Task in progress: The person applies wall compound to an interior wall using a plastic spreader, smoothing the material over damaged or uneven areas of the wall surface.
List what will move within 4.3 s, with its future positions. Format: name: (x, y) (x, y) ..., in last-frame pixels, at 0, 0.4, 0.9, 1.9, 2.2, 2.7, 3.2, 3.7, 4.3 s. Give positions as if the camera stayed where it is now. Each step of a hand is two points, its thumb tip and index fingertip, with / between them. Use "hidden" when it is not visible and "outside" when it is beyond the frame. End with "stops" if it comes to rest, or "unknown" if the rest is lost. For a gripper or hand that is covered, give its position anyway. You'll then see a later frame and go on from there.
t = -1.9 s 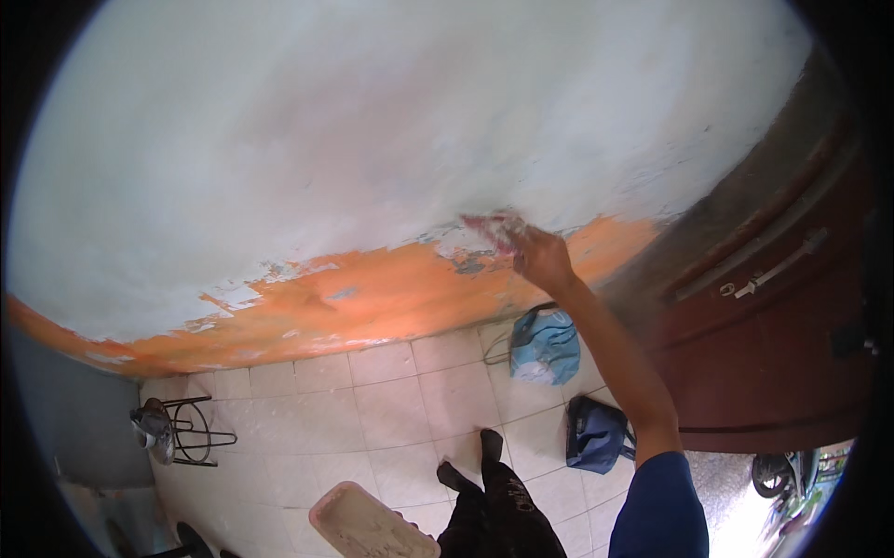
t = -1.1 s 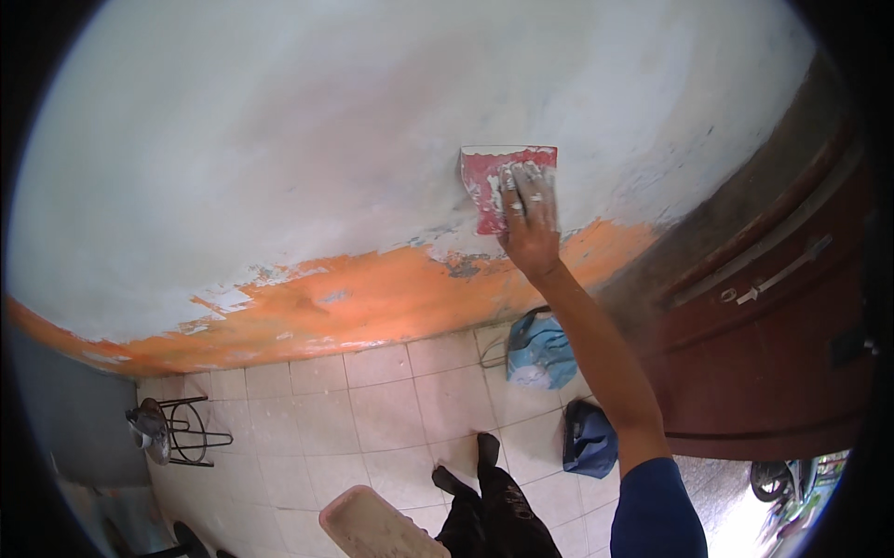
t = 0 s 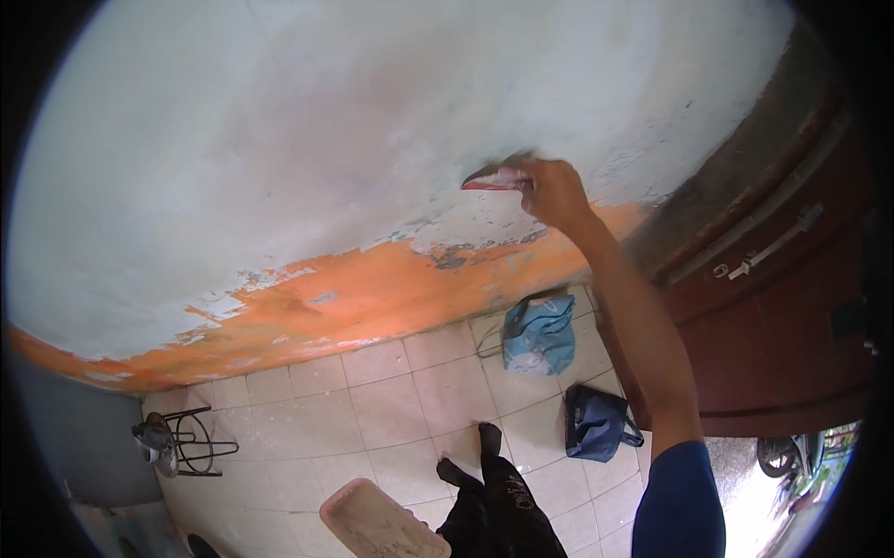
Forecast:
red plastic spreader: (503, 177) (538, 144) (483, 191) (490, 213) (510, 215) (461, 228) (503, 192) (507, 227) (472, 248)
right hand: (530, 186)/(512, 169) (570, 164)/(557, 139) (486, 219)/(479, 194) (488, 245)/(489, 211) (501, 250)/(509, 211) (455, 255)/(455, 227) (501, 223)/(503, 194) (513, 251)/(512, 223) (477, 267)/(476, 246)

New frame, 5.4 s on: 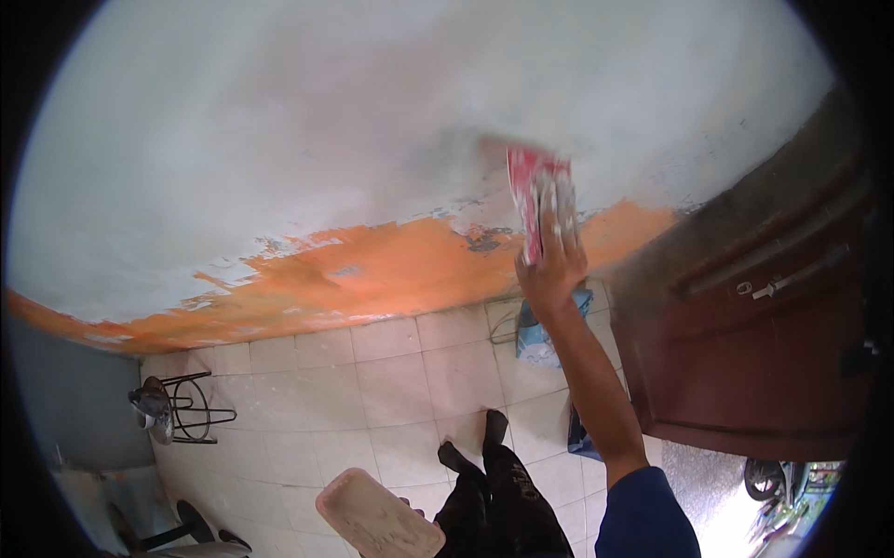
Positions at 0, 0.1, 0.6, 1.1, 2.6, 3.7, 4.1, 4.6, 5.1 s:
red plastic spreader: (539, 193) (519, 147) (511, 211) (483, 234) (537, 471) (545, 460) (500, 449) (546, 422) (591, 376)
pink rectangular tub of wall compound: (377, 518) (379, 516) (388, 528) (381, 524) (415, 490) (512, 446) (486, 437) (482, 437) (487, 392)
left hand: (353, 533)/(391, 501) (353, 535)/(391, 500) (359, 540)/(395, 511) (367, 525)/(395, 503) (376, 502)/(403, 469) (457, 449)/(467, 412) (413, 447)/(443, 409) (407, 445)/(450, 407) (414, 388)/(463, 363)
right hand: (529, 228)/(534, 192) (508, 196)/(513, 155) (509, 249)/(510, 210) (489, 263)/(486, 235) (558, 480)/(552, 448) (553, 473)/(564, 419) (512, 459)/(529, 415) (571, 417)/(576, 392) (597, 406)/(596, 378)

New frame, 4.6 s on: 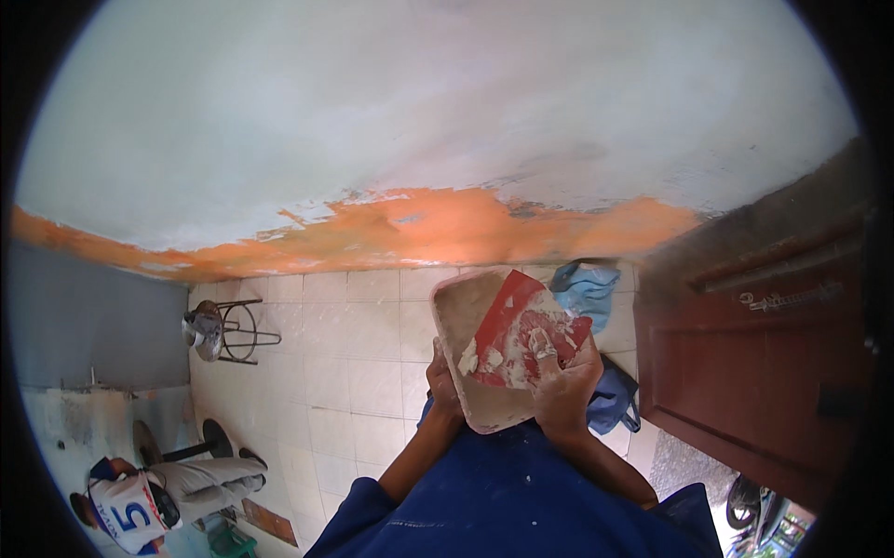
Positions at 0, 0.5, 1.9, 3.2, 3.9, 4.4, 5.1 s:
red plastic spreader: (525, 335) (562, 312) (582, 201) (576, 206) (584, 211) (588, 241) (599, 210)
pink rectangular tub of wall compound: (487, 349) (497, 318) (433, 276) (417, 308) (398, 318) (401, 321) (394, 324)
left hand: (435, 346)/(469, 323) (446, 308)/(483, 294) (400, 285)/(420, 263) (385, 317)/(413, 298) (381, 332)/(397, 312) (387, 333)/(397, 313) (395, 339)/(397, 317)
right hand: (541, 334)/(549, 320) (561, 333)/(566, 315) (582, 192)/(586, 188) (571, 208)/(578, 203) (584, 206)/(586, 205) (585, 239)/(594, 233) (591, 210)/(598, 202)

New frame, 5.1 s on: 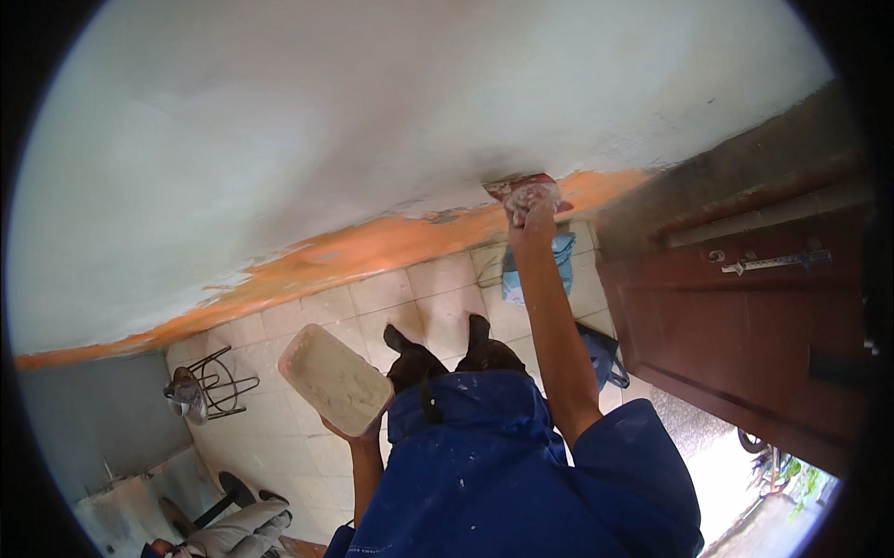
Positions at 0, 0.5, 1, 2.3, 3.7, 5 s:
red plastic spreader: (528, 197) (496, 204) (501, 199) (507, 219) (503, 207) (509, 225)
pink rectangular tub of wall compound: (335, 381) (339, 386) (340, 381) (324, 383) (322, 389) (315, 386)
left hand: (339, 399)/(337, 369) (340, 404)/(340, 377) (349, 396)/(345, 371) (340, 393)/(330, 368) (343, 398)/(325, 371) (360, 391)/(320, 372)
right hand: (518, 199)/(526, 188) (492, 202)/(499, 204) (501, 207)/(501, 199) (506, 224)/(510, 221) (495, 210)/(501, 212) (503, 225)/(506, 223)

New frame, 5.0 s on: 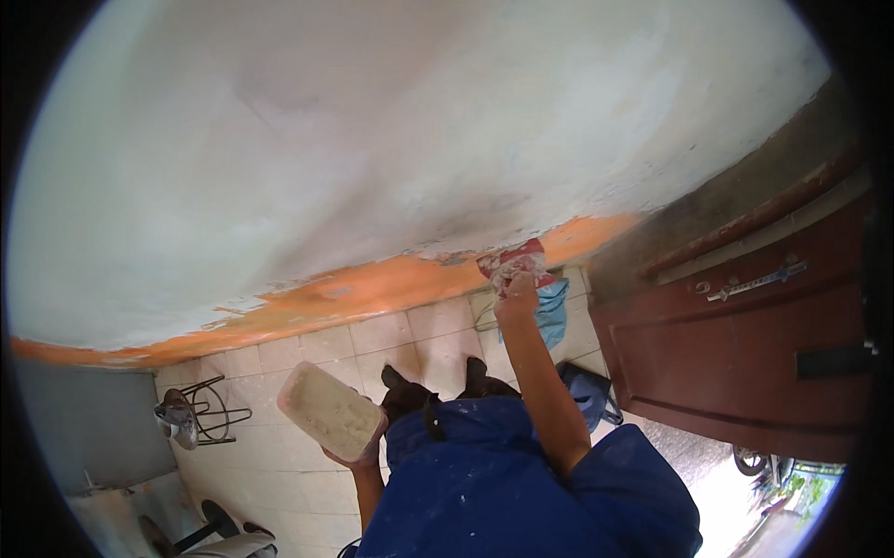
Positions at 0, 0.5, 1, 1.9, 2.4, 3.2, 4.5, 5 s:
red plastic spreader: (514, 266) (509, 233) (509, 271) (512, 264) (496, 239) (508, 241) (510, 243) (496, 254)
left hand: (375, 417)/(336, 399) (321, 434)/(324, 405) (369, 419)/(341, 398) (371, 421)/(337, 401) (333, 435)/(325, 408) (344, 424)/(322, 399) (320, 432)/(330, 398) (317, 445)/(332, 410)
right hand: (508, 266)/(511, 265) (502, 231)/(506, 230) (506, 271)/(512, 267) (511, 262)/(515, 262) (489, 238)/(496, 238) (508, 238)/(511, 238) (507, 254)/(517, 250) (495, 251)/(499, 251)

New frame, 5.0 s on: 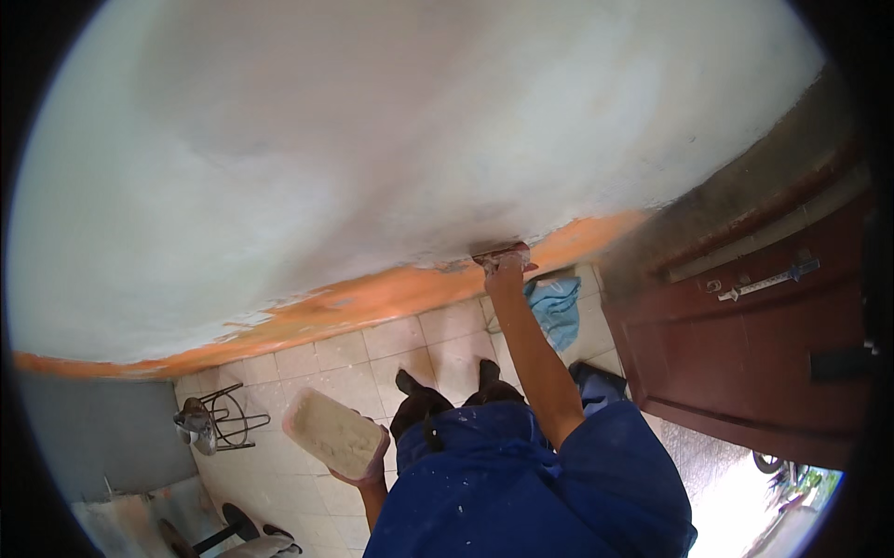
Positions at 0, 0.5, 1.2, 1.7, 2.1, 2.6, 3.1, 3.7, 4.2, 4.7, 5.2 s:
red plastic spreader: (503, 258) (524, 251) (517, 248) (514, 272) (502, 261) (520, 293) (543, 240) (548, 251) (560, 248) (533, 257) (532, 265)
left hand: (323, 450)/(338, 417) (330, 440)/(341, 406) (323, 453)/(335, 420) (333, 450)/(345, 411) (327, 454)/(338, 420) (328, 456)/(339, 421) (324, 457)/(335, 423) (341, 452)/(352, 414) (337, 445)/(346, 411) (338, 455)/(344, 421) (336, 446)/(345, 410)
right hand: (502, 255)/(506, 255) (521, 259)/(521, 256) (515, 240)/(512, 242) (509, 273)/(513, 273) (499, 255)/(505, 260) (524, 284)/(523, 278) (537, 234)/(538, 234) (552, 242)/(551, 250) (558, 252)/(559, 255) (526, 258)/(523, 251) (532, 268)/(533, 265)

